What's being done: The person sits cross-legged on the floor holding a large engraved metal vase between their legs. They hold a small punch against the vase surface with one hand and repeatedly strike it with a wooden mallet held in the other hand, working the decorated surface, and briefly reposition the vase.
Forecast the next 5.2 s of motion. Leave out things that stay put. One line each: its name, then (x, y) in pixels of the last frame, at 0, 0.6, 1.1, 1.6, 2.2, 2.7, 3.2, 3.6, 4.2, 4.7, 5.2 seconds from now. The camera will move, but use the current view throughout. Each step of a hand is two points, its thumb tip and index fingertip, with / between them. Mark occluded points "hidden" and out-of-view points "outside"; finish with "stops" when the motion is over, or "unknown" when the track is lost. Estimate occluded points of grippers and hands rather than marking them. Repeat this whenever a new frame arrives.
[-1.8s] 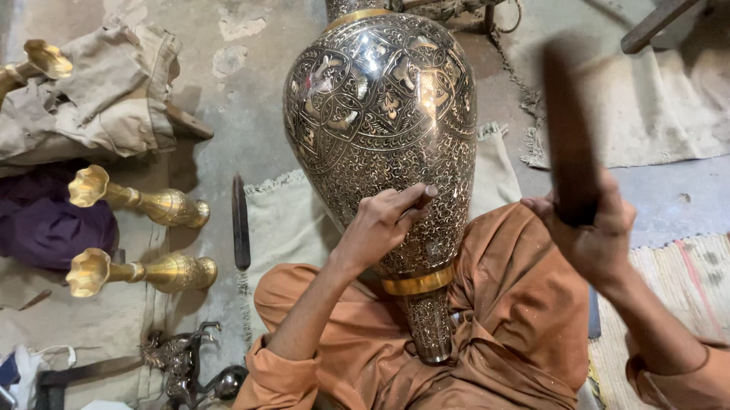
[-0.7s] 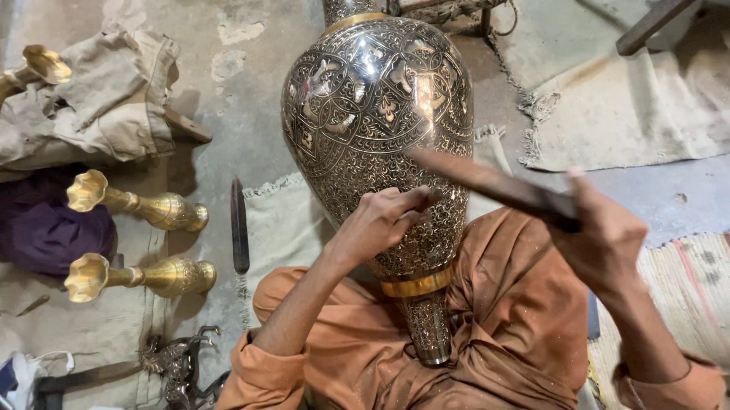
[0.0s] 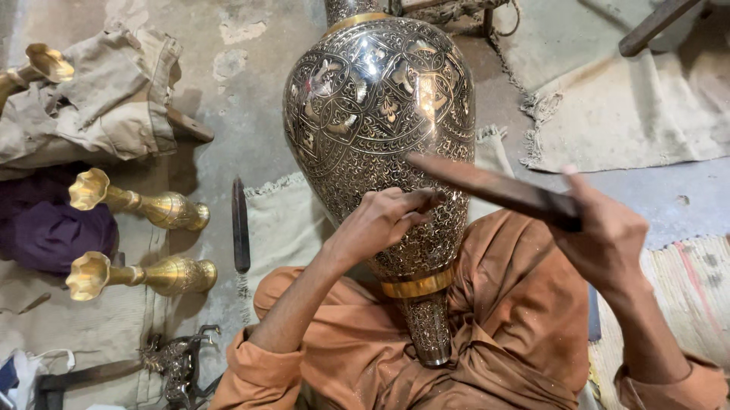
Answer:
dark wooden mallet stick: (496, 189) (504, 192) (480, 200) (479, 205) (490, 212) (545, 199) (525, 207) (552, 210) (557, 208) (551, 207) (626, 155)
small engraving punch: (428, 203) (430, 204) (431, 204) (429, 208) (433, 208) (439, 209) (438, 210) (325, 195) (326, 262) (342, 245) (394, 207)
left hand: (424, 216)/(436, 195) (424, 218)/(438, 195) (424, 217)/(439, 193) (423, 216)/(439, 199) (423, 217)/(444, 202) (415, 217)/(443, 201) (417, 217)/(446, 203) (347, 203)/(336, 189) (340, 261)/(332, 249) (360, 253)/(347, 235) (406, 219)/(400, 193)
right hand: (542, 210)/(560, 176) (537, 217)/(576, 180) (533, 221)/(528, 194) (523, 232)/(526, 202) (526, 235)/(539, 206) (519, 240)/(561, 198) (521, 248)/(553, 209) (540, 260)/(569, 230) (541, 252)/(564, 232) (535, 246)/(558, 228) (588, 250)/(625, 196)

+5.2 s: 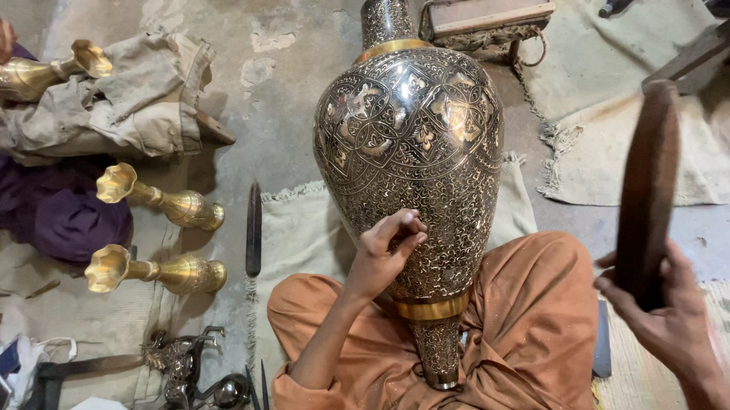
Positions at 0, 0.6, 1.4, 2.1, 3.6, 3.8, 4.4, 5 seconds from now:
dark wooden mallet stick: (648, 194) (507, 235) (547, 176) (643, 109) (482, 211) (496, 200) (458, 202) (568, 231)
small engraving punch: (411, 224) (400, 231) (425, 212) (423, 211) (417, 219) (417, 217) (413, 221) (434, 206)
left hand: (421, 237)/(417, 210) (416, 231)/(413, 219) (429, 227)/(428, 202) (424, 226)/(425, 199) (427, 225)/(432, 207) (420, 230)/(423, 203) (422, 229)/(425, 218) (436, 226)/(449, 202)
right hand: (604, 285)/(644, 234) (607, 276)/(582, 229) (611, 229)/(625, 182) (571, 214)/(608, 172) (565, 234)/(541, 197) (584, 229)/(565, 190) (538, 222)/(519, 187) (550, 270)/(579, 252)

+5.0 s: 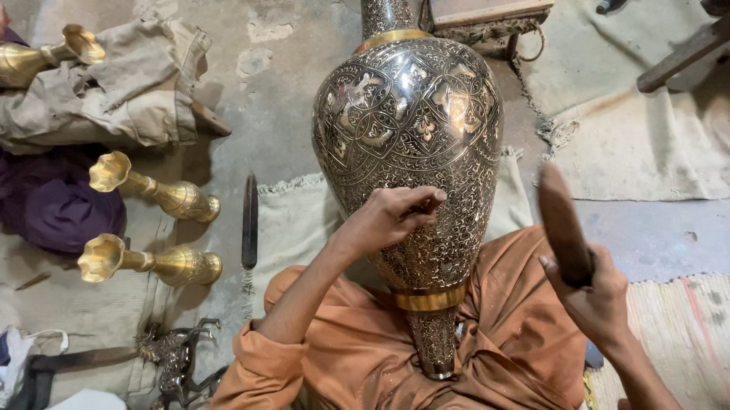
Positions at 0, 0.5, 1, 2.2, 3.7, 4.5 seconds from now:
dark wooden mallet stick: (563, 225) (593, 199) (486, 212) (534, 204) (672, 171) (532, 196)
left hand: (434, 219)/(447, 195) (431, 221)/(452, 199) (435, 221)/(446, 210) (436, 215)/(455, 188) (431, 213)/(444, 188) (428, 212)/(456, 185)
right hand: (545, 264)/(573, 246) (546, 237)/(569, 226) (530, 244)/(558, 201) (558, 247)/(577, 209) (582, 212)/(640, 180) (543, 213)/(577, 174)

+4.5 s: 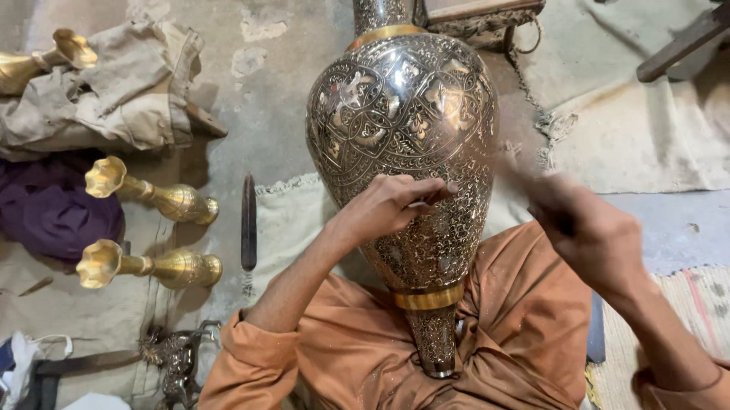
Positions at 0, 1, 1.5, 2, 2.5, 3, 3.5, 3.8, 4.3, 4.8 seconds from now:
dark wooden mallet stick: (530, 191) (550, 165) (655, 184) (496, 185) (654, 146) (575, 212) (537, 189) (491, 178) (558, 121) (488, 182)
small engraving punch: (443, 191) (443, 190) (443, 191) (442, 193) (445, 193) (399, 177) (430, 186) stops
left hand: (425, 210)/(453, 183) (427, 208)/(453, 181) (425, 208)/(450, 182) (434, 209)/(450, 183) (427, 209)/(450, 184) (408, 196)/(402, 161) (431, 202)/(439, 176) (427, 198)/(438, 174) (426, 202)/(439, 175) (425, 202)/(441, 181)
right hand: (542, 208)/(575, 168) (584, 196)/(614, 166) (564, 198)/(614, 159) (544, 215)/(559, 179) (546, 213)/(576, 186) (558, 266)/(580, 244) (574, 236)/(606, 188) (544, 208)/(553, 162) (529, 207)/(556, 149) (533, 216)/(544, 168)

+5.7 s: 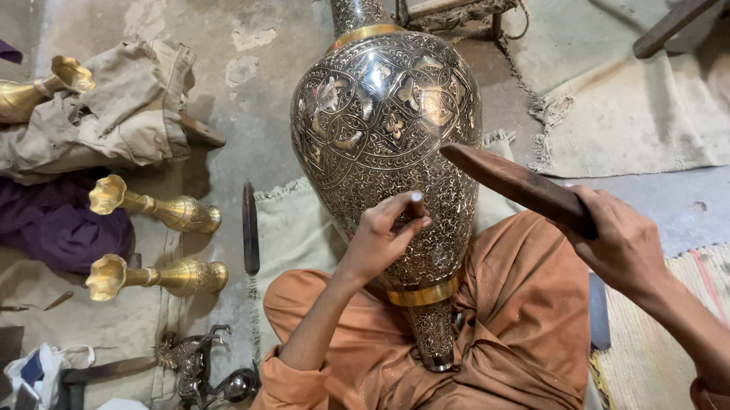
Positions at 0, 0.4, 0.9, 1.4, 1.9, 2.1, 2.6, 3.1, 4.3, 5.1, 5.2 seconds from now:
dark wooden mallet stick: (519, 188) (508, 191) (515, 155) (503, 181) (497, 187) (480, 193) (594, 144) (550, 148) (510, 191) (619, 148) (488, 201)
small engraving punch: (416, 206) (415, 209) (424, 207) (425, 206) (425, 206) (423, 208) (427, 204) (429, 203) (437, 204) (440, 204) (435, 210)
left hand: (425, 221)/(423, 196) (426, 219)/(422, 203) (430, 217)/(425, 202) (430, 218)/(426, 196) (427, 216)/(427, 197) (427, 218)/(428, 198) (424, 218)/(425, 193) (427, 217)/(428, 195) (426, 219)/(442, 191) (431, 222)/(442, 197) (432, 223)/(441, 204)
right hand: (560, 221)/(573, 187) (562, 216)/(564, 185) (568, 190)/(579, 155) (547, 199)/(568, 172) (557, 197)/(569, 152) (548, 204)/(555, 166) (552, 199)/(587, 164) (538, 214)/(559, 165) (546, 213)/(578, 176) (548, 212)/(575, 190) (539, 223)/(559, 186)

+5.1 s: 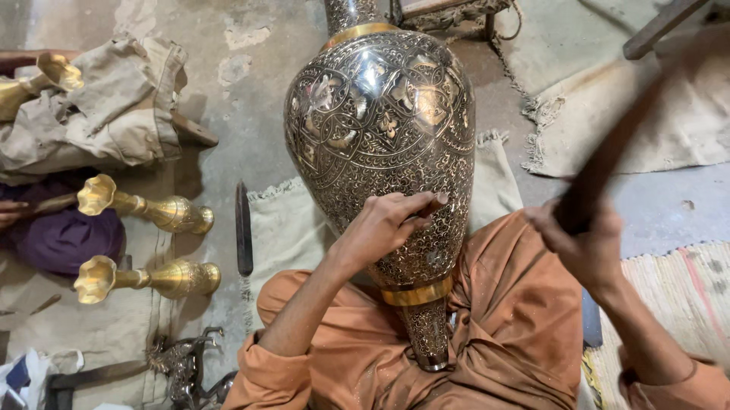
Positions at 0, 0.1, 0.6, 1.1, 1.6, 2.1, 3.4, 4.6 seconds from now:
dark wooden mallet stick: (610, 148) (482, 200) (571, 154) (529, 176) (551, 182) (651, 109) (521, 185) (497, 182)
right hand: (541, 211)/(567, 189) (532, 222)/(552, 185) (532, 201)/(561, 187) (553, 203)/(578, 172) (534, 207)/(556, 173) (548, 193)/(583, 185) (531, 206)/(553, 181) (544, 204)/(554, 170)

